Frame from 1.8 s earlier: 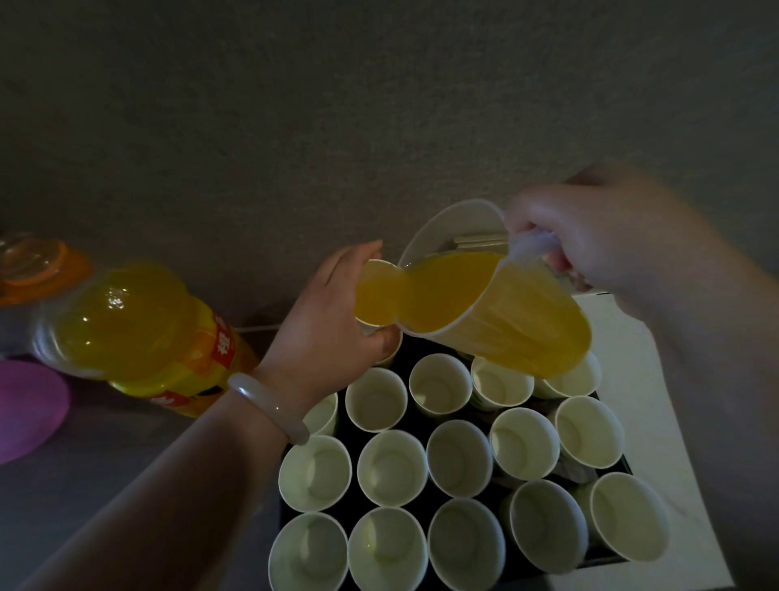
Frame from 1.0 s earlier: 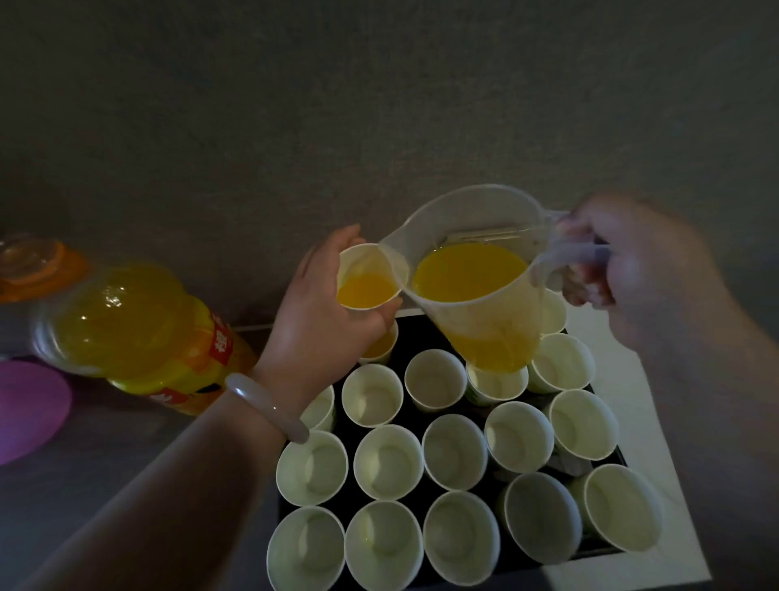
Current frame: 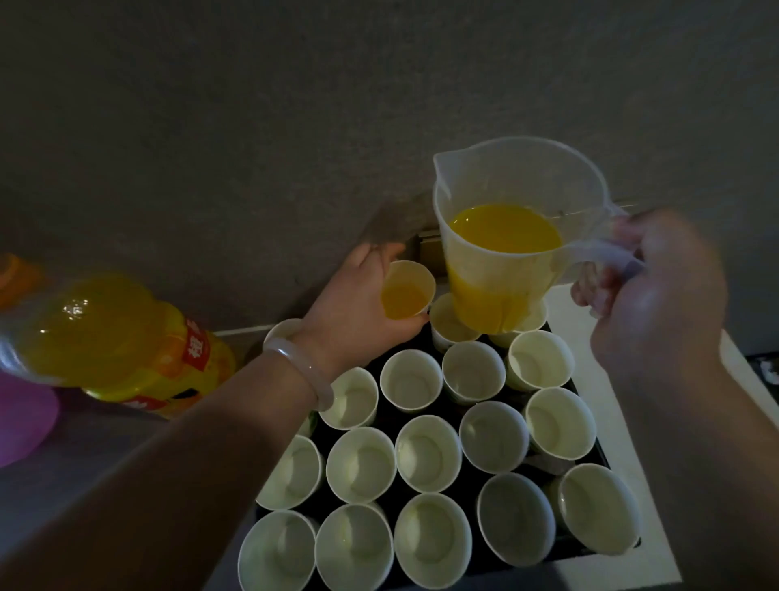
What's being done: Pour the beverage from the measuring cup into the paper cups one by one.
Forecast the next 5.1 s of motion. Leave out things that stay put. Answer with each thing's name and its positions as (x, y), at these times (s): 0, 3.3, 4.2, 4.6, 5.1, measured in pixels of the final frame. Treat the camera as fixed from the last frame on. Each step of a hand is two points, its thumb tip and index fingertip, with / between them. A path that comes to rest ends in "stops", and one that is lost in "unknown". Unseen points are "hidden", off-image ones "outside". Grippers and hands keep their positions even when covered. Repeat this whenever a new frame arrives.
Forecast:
clear plastic measuring jug: (514, 234) (601, 227) (533, 249) (540, 256) (543, 263)
white paper cup: (407, 291) hidden (432, 327) (432, 327) hidden
white paper cup: (453, 320) (468, 289) (416, 273) (424, 276) (426, 282)
left hand: (425, 317)/(403, 244) (488, 313)/(449, 260) (425, 305)/(403, 224) (432, 313)/(418, 228) (437, 317)/(423, 234)
right hand: (617, 216)/(602, 239) (710, 213)/(704, 233) (616, 199)/(621, 235) (583, 194)/(607, 224) (560, 195)/(597, 213)

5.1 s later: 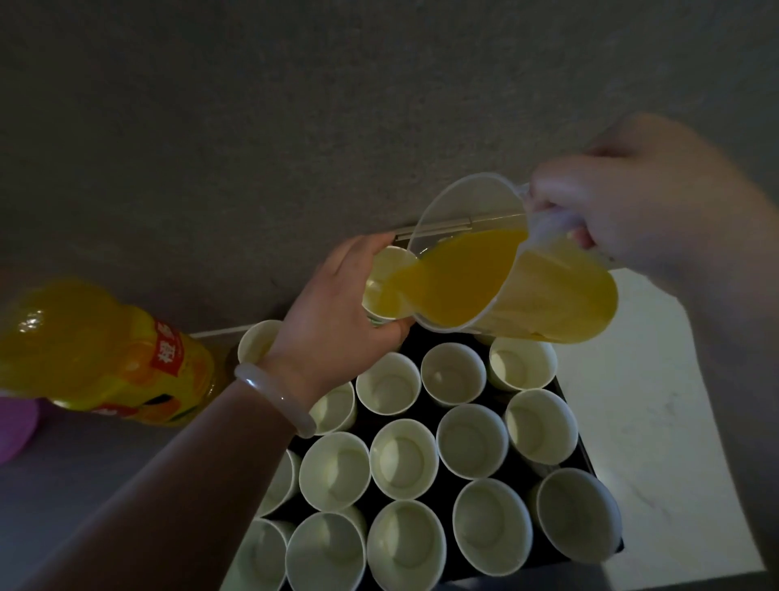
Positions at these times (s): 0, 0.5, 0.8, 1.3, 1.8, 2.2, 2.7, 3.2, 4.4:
clear plastic measuring jug: (509, 266) hidden hidden hidden hidden (528, 255) (560, 240) (594, 223) (619, 231)
white paper cup: (392, 285) hidden hidden hidden hidden (414, 271) (448, 282) (455, 296) (452, 318)

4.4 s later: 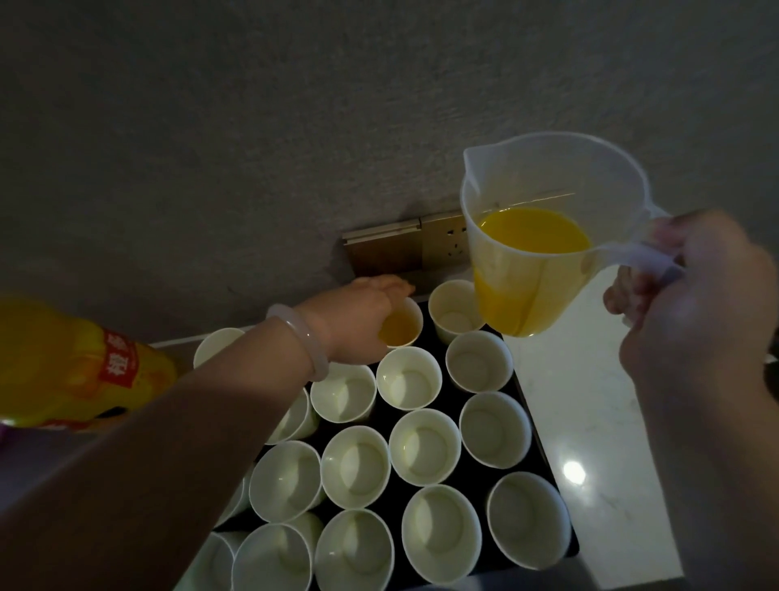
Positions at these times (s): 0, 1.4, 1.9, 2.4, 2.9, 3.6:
clear plastic measuring jug: (545, 232) (572, 226) (530, 236) (485, 247) (471, 255) (465, 267)
white paper cup: (456, 308) (462, 294) (415, 264) (381, 272) (376, 280) (367, 291)
left hand: (387, 340)/(413, 279) (461, 325)/(459, 253) (428, 295)/(403, 219) (403, 303)/(368, 221) (394, 315)/(363, 219) (388, 330)/(360, 225)
right hand: (641, 219)/(630, 249) (675, 220)/(648, 257) unknown

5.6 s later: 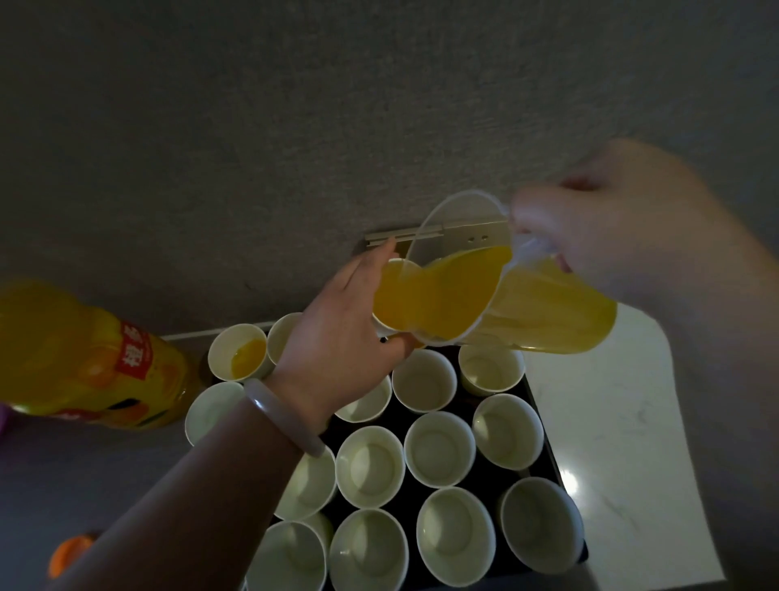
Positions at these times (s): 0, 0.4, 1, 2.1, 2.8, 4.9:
clear plastic measuring jug: hidden (512, 272) (577, 230) (589, 237) (579, 246) hidden
white paper cup: (398, 296) (404, 287) (457, 279) (478, 299) (473, 314) hidden
white paper cup: (491, 368) (491, 368) (491, 368) (491, 368) (491, 368) (472, 293)
left hand: (419, 335)/(393, 230) (422, 321)/(389, 222) (477, 310)/(444, 226) (484, 325)/(486, 260) (462, 334)/(484, 287) (491, 330)/(477, 249)

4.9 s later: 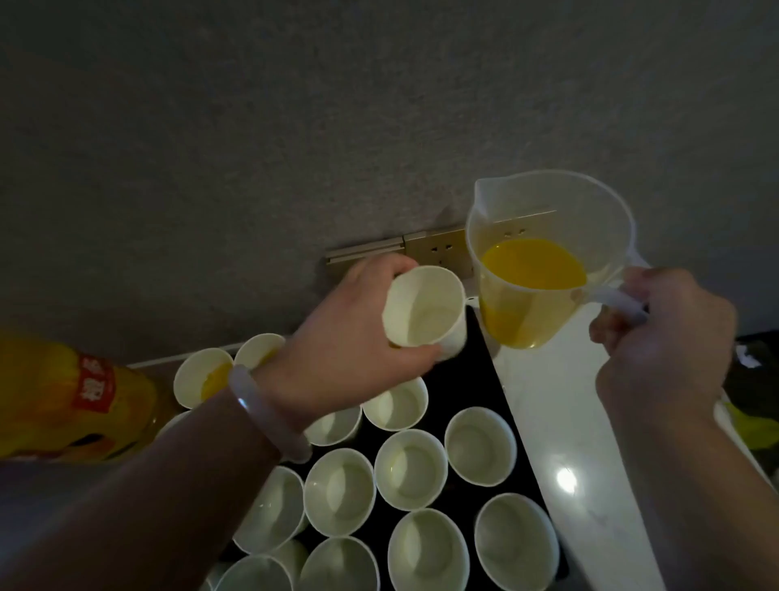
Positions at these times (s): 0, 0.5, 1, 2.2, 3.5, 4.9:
clear plastic measuring jug: hidden (477, 266) (411, 284) (412, 292) (410, 293) (486, 258)
white paper cup: (425, 311) (351, 301) (333, 312) (338, 323) (339, 324) (354, 325)
left hand: (445, 348)/(429, 264) (376, 338)/(350, 255) (352, 348)/(331, 264) (365, 360)/(333, 266) (366, 358)/(332, 266) (392, 356)/(335, 268)

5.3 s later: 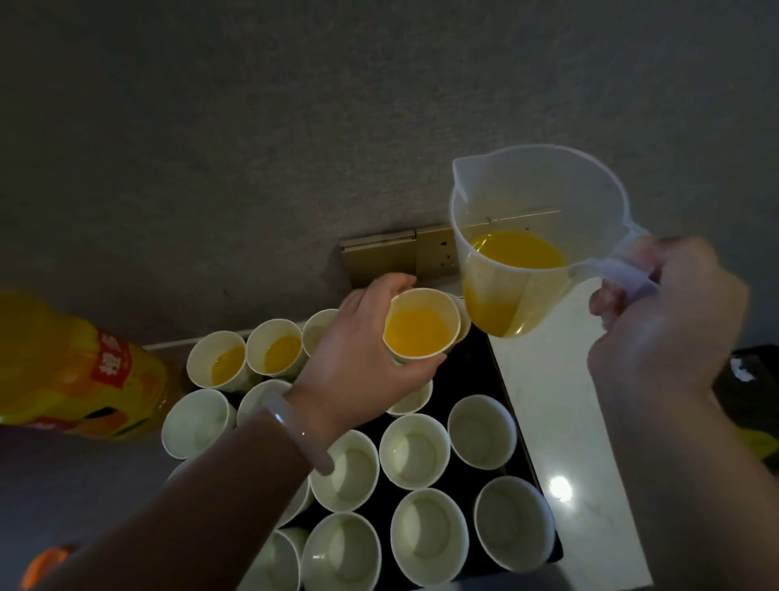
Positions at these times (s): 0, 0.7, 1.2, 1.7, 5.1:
clear plastic measuring jug: (529, 238) (557, 235) (574, 234) (580, 237) (493, 260)
white paper cup: (421, 325) (473, 329) (486, 333) (492, 338) (456, 375)
white paper cup: (411, 397) (411, 397) (411, 397) (411, 397) (345, 287)
left hand: (445, 360)/(418, 276) (475, 362)/(487, 286) (486, 367)/(499, 289) (492, 370)/(508, 292) (374, 311)/(348, 223)

